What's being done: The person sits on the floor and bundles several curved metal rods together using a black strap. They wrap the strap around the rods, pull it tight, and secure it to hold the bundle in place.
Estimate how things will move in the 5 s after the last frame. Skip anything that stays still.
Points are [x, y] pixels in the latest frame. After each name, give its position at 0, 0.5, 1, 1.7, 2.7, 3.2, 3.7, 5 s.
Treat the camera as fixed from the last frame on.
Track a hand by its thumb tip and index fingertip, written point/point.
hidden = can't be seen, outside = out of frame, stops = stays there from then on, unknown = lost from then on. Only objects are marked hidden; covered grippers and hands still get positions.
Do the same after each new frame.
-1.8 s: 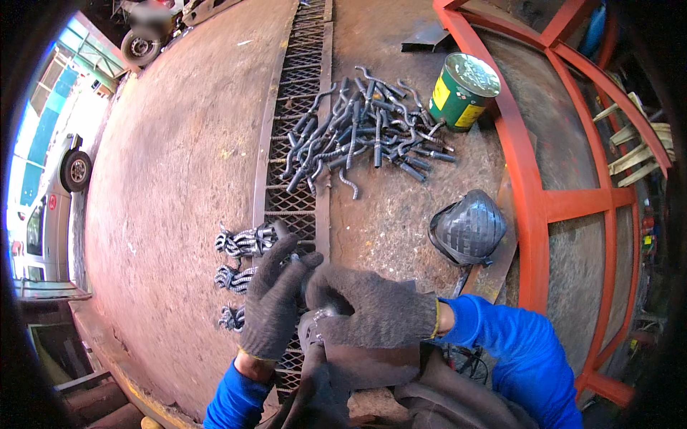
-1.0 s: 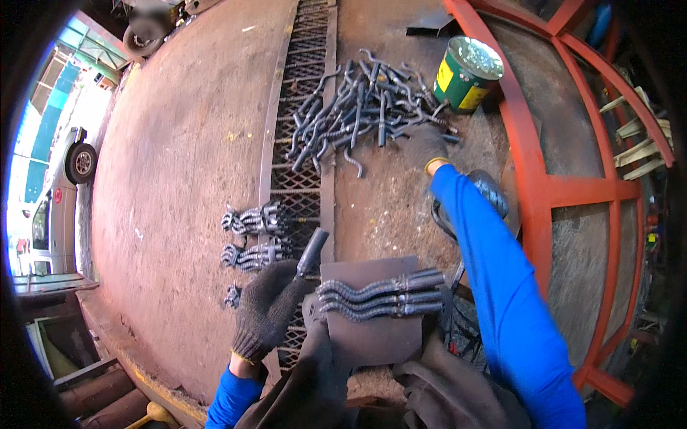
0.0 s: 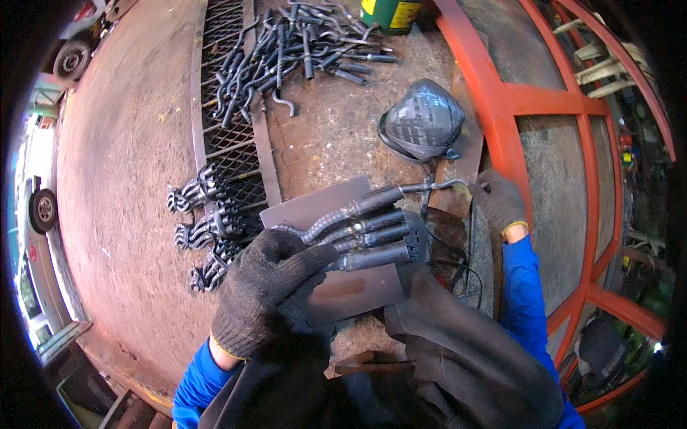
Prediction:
curved metal rod with sleeve: [338, 218] [373, 272] [352, 259] [350, 243] [342, 235] stops
curved metal rod with sleeve: [434, 187] [425, 187] [425, 187] [425, 187] [425, 187] [425, 187] [424, 188] [464, 215]
left hand: [315, 275]/[330, 252] [344, 287]/[342, 254] [292, 293]/[281, 270] [280, 265]/[271, 246] [278, 266]/[270, 247] [277, 257]/[265, 242] [278, 258]/[263, 244] [268, 254]/[269, 251]
right hand: [475, 189]/[481, 180] [414, 278]/[408, 245] [415, 254]/[407, 242] [416, 237]/[420, 210] [411, 227]/[419, 210] [452, 180]/[457, 171] [444, 203]/[447, 197] [415, 229]/[421, 216]

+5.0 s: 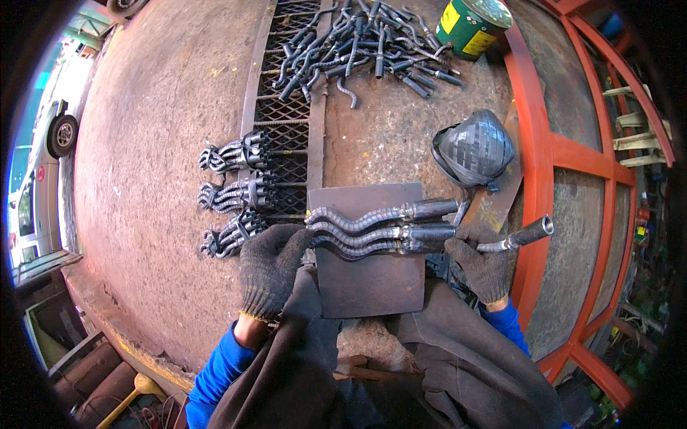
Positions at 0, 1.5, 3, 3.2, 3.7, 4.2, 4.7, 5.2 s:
curved metal rod with sleeve: [497, 246] [420, 284] [385, 250] [385, 247] [383, 246] [401, 245] stops
left hand: [303, 236]/[303, 233] [344, 297]/[352, 285] [317, 261]/[315, 244] [315, 264]/[316, 247] [320, 254]/[312, 240] [376, 276]/[367, 200] [401, 254]/[402, 204] [397, 256]/[397, 207]
right hand: [448, 247]/[456, 237] [452, 297]/[460, 270] [445, 262]/[457, 244] [443, 260]/[456, 244] [446, 257]/[457, 242] [435, 264]/[472, 186] [422, 261]/[438, 189] [428, 262]/[430, 202]

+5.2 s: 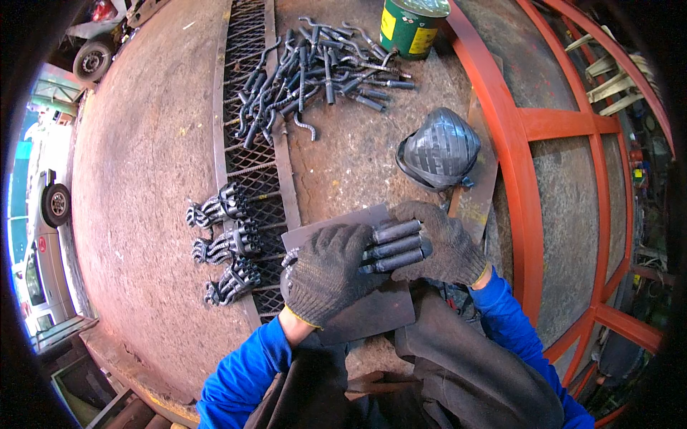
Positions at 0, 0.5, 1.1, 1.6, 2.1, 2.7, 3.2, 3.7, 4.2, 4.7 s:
roll of black plastic strap: [439, 149] [439, 149] [439, 149] [435, 143] [409, 120] [433, 126] [417, 125] [395, 137] [379, 116] [386, 125]
length of black plastic strap: hidden hidden [446, 220] [446, 220] [447, 213] [447, 208] [447, 184] [498, 176] [595, 203] [529, 209]
left hand: [378, 277]/[366, 231] [378, 278]/[369, 232] [382, 290]/[367, 225] [368, 287]/[342, 230] [360, 283]/[334, 236] [373, 158]/[391, 126] [410, 147]/[426, 119] [391, 121]/[376, 117] [382, 139]/[371, 113] [375, 158]/[388, 125]
right hand: [404, 278]/[396, 220] [401, 275]/[403, 216] [482, 186]/[483, 175] [435, 144]/[452, 144] [393, 142]/[404, 111] [439, 163]/[445, 159] [453, 198]/[455, 197] [517, 194]/[518, 184] [638, 233]/[623, 259] [566, 215]/[551, 199]

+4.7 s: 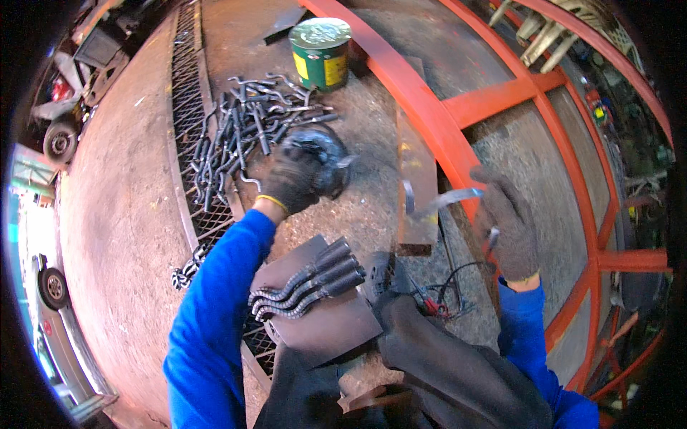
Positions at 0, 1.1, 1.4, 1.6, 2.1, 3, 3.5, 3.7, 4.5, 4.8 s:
length of black plastic strap: [456, 197] [449, 199] [326, 304] [295, 270] [243, 225] [321, 204] [426, 229] [517, 357] outside [420, 407]
left hand: [315, 194]/[319, 161] [231, 346]/[256, 341] [75, 343]/[80, 333] unknown
right hand: [494, 190]/[476, 180] [533, 114]/[531, 106] [437, 195]/[427, 181] [365, 208]/[353, 193] [352, 218]/[351, 145] [375, 193]/[377, 167] [450, 248]/[399, 250] [471, 258]/[430, 249] [635, 91]/outside [331, 224]/[341, 186]

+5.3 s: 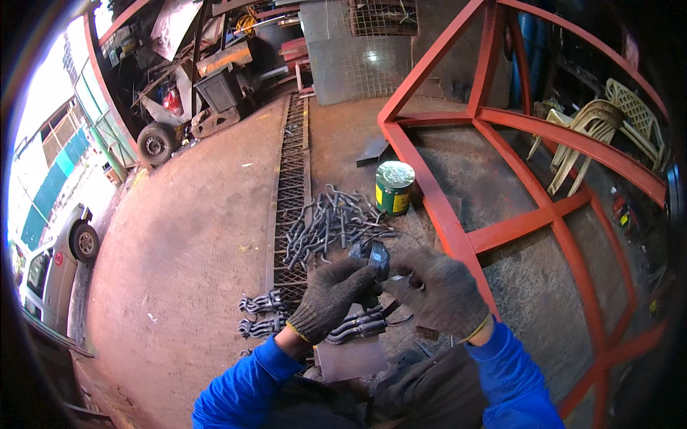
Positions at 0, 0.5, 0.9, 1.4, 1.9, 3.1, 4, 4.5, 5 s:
length of black plastic strap: [381, 268] [357, 299] [370, 308] [364, 312] [384, 294] [397, 295] [390, 312] [374, 308] [372, 291]
left hand: [372, 270]/[378, 274] [329, 261]/[332, 249] [354, 301]/[361, 293] [363, 285]/[369, 283] [365, 291]/[372, 275] [397, 317]/[393, 300] [367, 286]/[366, 281] [341, 271]/[343, 264] [309, 248]/[306, 245]
right hand: [395, 281]/[399, 265] [407, 321]/[403, 312] [418, 318]/[413, 309] [408, 326]/[391, 319] [416, 263]/[406, 254] [388, 320]/[394, 320] [390, 299]/[389, 272] [385, 306]/[379, 303] [377, 309]/[374, 305]

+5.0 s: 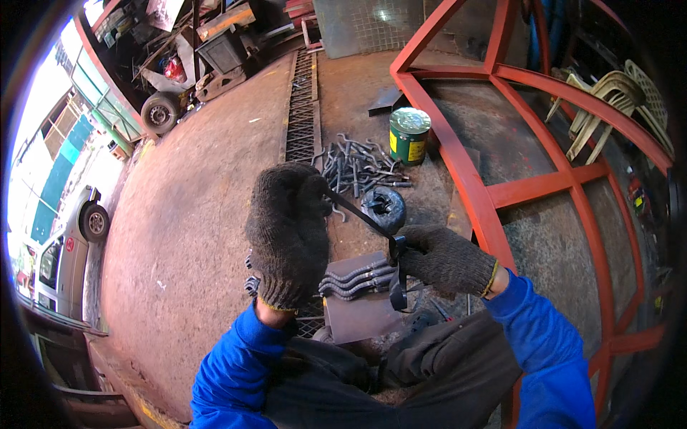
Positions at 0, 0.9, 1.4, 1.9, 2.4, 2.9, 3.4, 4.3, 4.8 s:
length of black plastic strap: [386, 236] [391, 230] [386, 229] [377, 229] [374, 220] [386, 217] [394, 215] [390, 224] [386, 228]
left hand: [312, 183]/[309, 179] [375, 216]/[378, 217] [354, 204]/[361, 208] [347, 202]/[352, 206] [340, 192]/[347, 196] [378, 212]/[380, 220] [388, 222]/[389, 230] [380, 220]/[387, 219] [367, 211]/[378, 207]
right hand: [392, 259]/[388, 255] [400, 240]/[409, 228] [392, 257]/[392, 230] [397, 243]/[393, 227] [399, 239]/[393, 221] [408, 239]/[408, 213] [408, 230]/[400, 218] [408, 247]/[402, 216] [397, 248]/[390, 237]

